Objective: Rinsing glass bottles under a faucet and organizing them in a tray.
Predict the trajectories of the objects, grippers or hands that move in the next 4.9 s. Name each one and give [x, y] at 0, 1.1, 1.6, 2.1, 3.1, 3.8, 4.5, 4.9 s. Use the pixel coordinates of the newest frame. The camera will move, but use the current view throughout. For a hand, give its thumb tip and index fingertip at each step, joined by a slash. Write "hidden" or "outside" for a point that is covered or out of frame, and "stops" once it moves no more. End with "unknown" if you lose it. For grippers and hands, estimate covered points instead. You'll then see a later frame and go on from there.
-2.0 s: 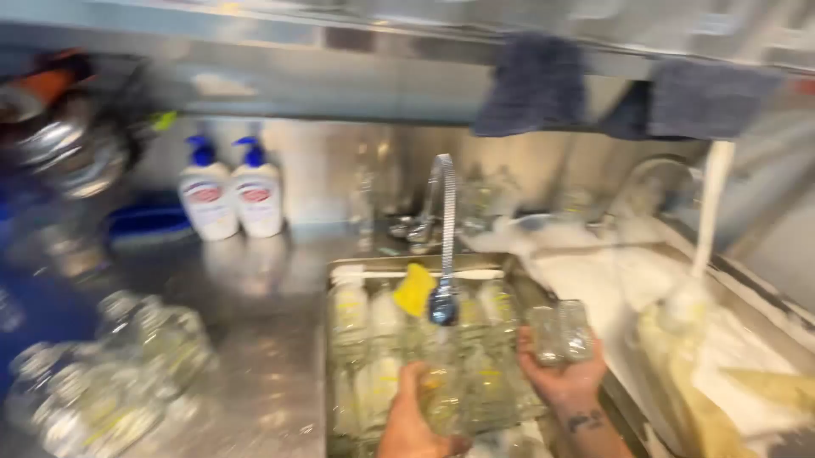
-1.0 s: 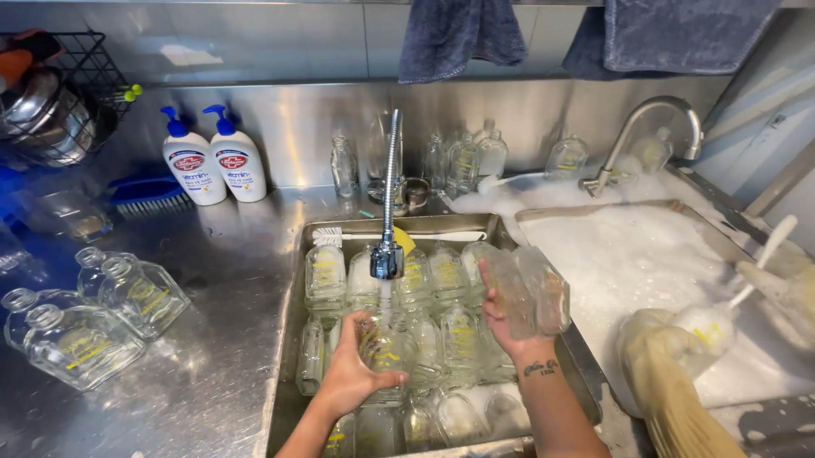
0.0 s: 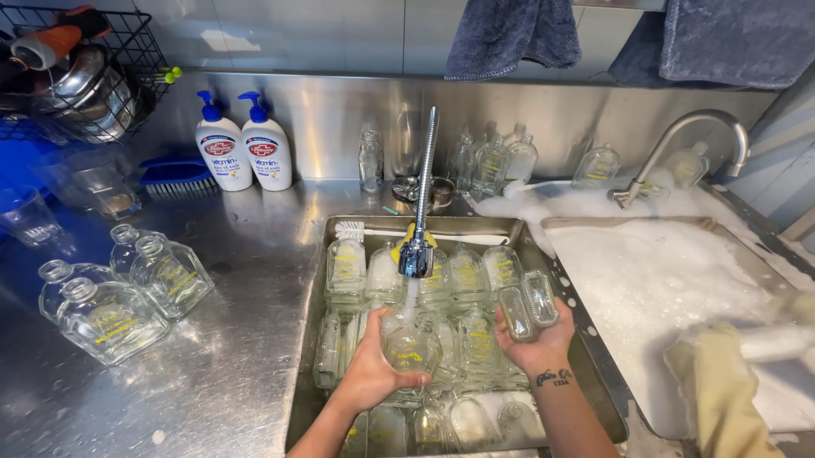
pair of clear glass bottles with yellow print: [410, 347] [406, 353] [408, 356] [400, 346] [400, 350] [400, 344] [401, 343] [389, 343]
left hand: [432, 378]/[398, 315] [429, 385]/[395, 319] [431, 391]/[399, 323] [422, 370]/[377, 314] [422, 369]/[375, 313] [423, 368]/[375, 312] [424, 364]/[375, 308] [412, 370]/[370, 314]
right hand: [550, 298]/[519, 298] [572, 289]/[534, 282] [573, 292]/[532, 281] [566, 292]/[538, 291] [568, 295]/[536, 287] [566, 295]/[535, 292] [562, 294]/[534, 289] [553, 293]/[529, 283]

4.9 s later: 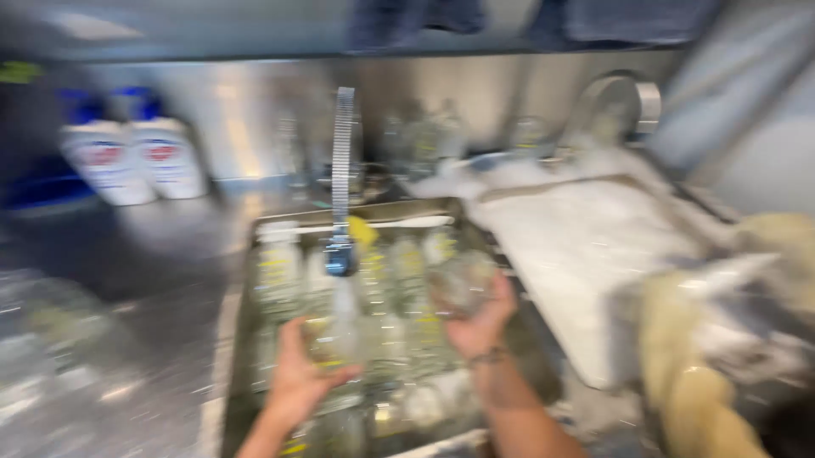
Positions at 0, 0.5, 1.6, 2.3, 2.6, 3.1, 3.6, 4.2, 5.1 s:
pair of clear glass bottles with yellow print: [463, 285] [462, 287] [364, 358] [363, 365] [359, 364] [360, 368] [362, 370] [363, 371] [369, 358]
pair of clear glass bottles with yellow print: [334, 346] [384, 325] [230, 378] [261, 382] [248, 371] [254, 296] [275, 258] [270, 234] [253, 279]
left hand: [360, 370]/[310, 319] [391, 356]/[386, 292] [244, 398]/[311, 377] [271, 395]/[331, 380] [263, 385]/[331, 372] [243, 326]/[320, 296] [277, 265]/[344, 260] [291, 262]/[351, 263] [320, 325]/[325, 306]
right hand: [492, 269]/[468, 263] [504, 272]/[470, 265] [357, 383]/[358, 310] [348, 391]/[357, 299] [346, 397]/[345, 307] [346, 395]/[348, 310] [345, 393]/[349, 311] [344, 393]/[351, 306] [349, 374]/[369, 296]

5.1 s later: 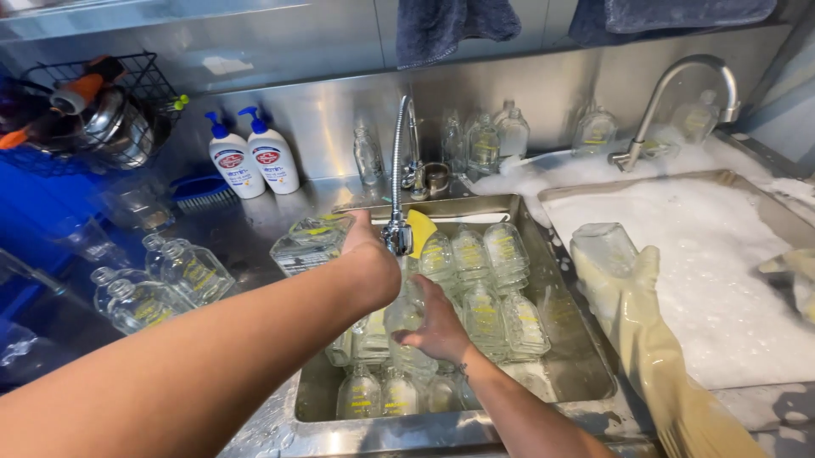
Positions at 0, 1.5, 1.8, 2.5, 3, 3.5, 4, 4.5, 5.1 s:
pair of clear glass bottles with yellow print: [410, 327] [409, 334] [411, 334] [400, 328] [409, 300] [393, 300] [388, 302] [390, 292] [388, 293]
pair of clear glass bottles with yellow print: [316, 247] [197, 354] [164, 339] [164, 318] stops
left hand: [362, 283]/[370, 273] [228, 350]/[153, 306] [189, 348]/[121, 321] [393, 351]/[371, 289] [404, 284]/[385, 288] [384, 267]/[386, 286] [380, 268]/[392, 276] [379, 257]/[383, 268] [380, 261]/[392, 271]
right hand: [391, 336]/[414, 274] [393, 340]/[416, 277] [396, 339]/[414, 279] [381, 335]/[404, 276] [404, 276]/[420, 261] [484, 327]/[500, 340] [523, 316]/[538, 341] [514, 317]/[522, 335] [483, 316]/[513, 314]

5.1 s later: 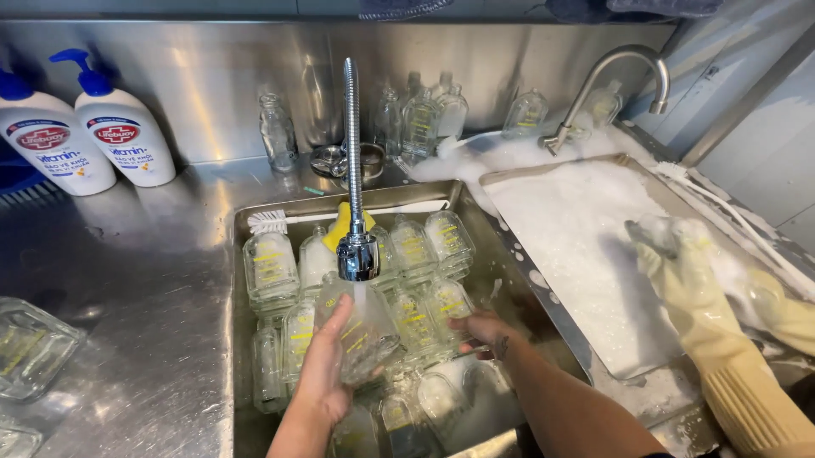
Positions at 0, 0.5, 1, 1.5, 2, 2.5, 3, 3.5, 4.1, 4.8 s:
pair of clear glass bottles with yellow print: [358, 331] [363, 333] [365, 335] [373, 339] [360, 342] [313, 415] [243, 321] [295, 301] [306, 304] [255, 393]
pair of clear glass bottles with yellow print: [413, 323] [413, 323] [427, 310] [441, 315] [442, 304] [418, 310] [377, 358] [365, 370] [373, 368] [360, 368]
left hand: [348, 294]/[353, 296] [354, 297]/[377, 301] [364, 298]/[355, 302] [367, 303]/[402, 314] [344, 307]/[340, 298] outside/[374, 385] [252, 338]/[309, 319] [304, 357]/[357, 304] [316, 353]/[362, 293] [306, 386]/[306, 367]
right hand: [447, 323]/[470, 313] [372, 362]/[396, 298] [429, 307]/[436, 293] [416, 316]/[423, 316] [433, 295]/[443, 289] [419, 291]/[402, 292] [370, 390]/[379, 309] [362, 390]/[363, 312] [368, 393]/[366, 310] [357, 395]/[356, 319]

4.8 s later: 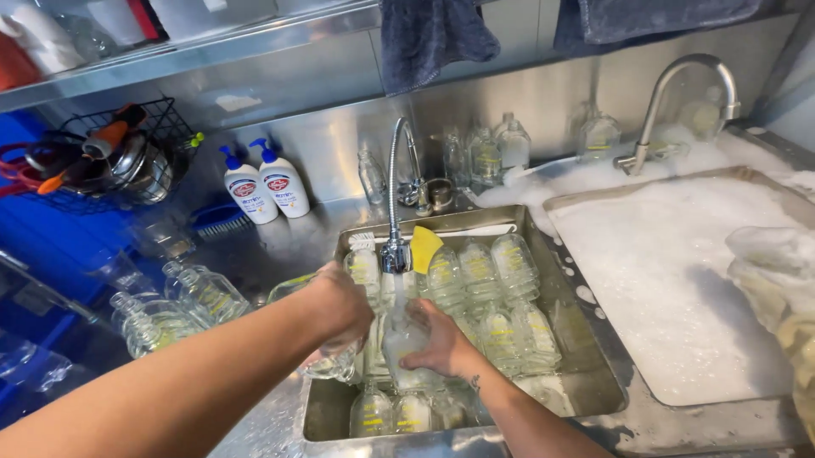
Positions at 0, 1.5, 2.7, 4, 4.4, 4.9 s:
pair of clear glass bottles with yellow print: [318, 331] [325, 344] [309, 346] [330, 343] [331, 345] [330, 361]
pair of clear glass bottles with yellow print: [409, 349] [417, 357] [426, 370] [417, 346] stops
left hand: [347, 332]/[356, 326] [304, 347]/[361, 322] [303, 365]/[366, 330] [320, 355]/[372, 321] [320, 359]/[373, 325] [320, 370]/[370, 342]
right hand: [402, 366]/[410, 310] [414, 370]/[413, 322] [418, 379]/[416, 323] [408, 357]/[430, 304] stops

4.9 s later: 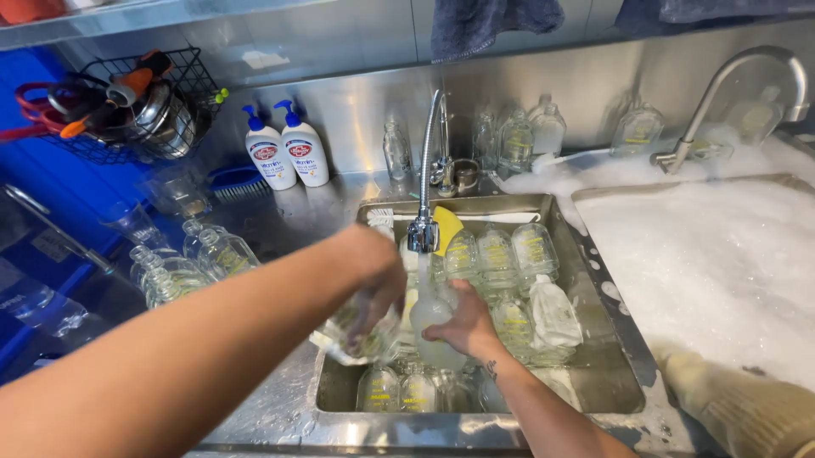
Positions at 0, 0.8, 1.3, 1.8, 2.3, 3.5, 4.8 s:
pair of clear glass bottles with yellow print: [357, 331] [339, 339] [330, 338] [328, 340] [336, 340] [340, 328] [336, 331]
left hand: [348, 339]/[395, 316] [328, 346]/[380, 321] [320, 348]/[370, 319] [320, 350]/[370, 322] [328, 350]/[376, 325] [330, 345]/[386, 308] [324, 354]/[376, 320]
right hand: [428, 335]/[452, 285] [424, 334]/[446, 286] [423, 337]/[446, 288] [422, 338]/[445, 289] [422, 337]/[445, 288] [412, 350]/[444, 281] [418, 331]/[443, 282]

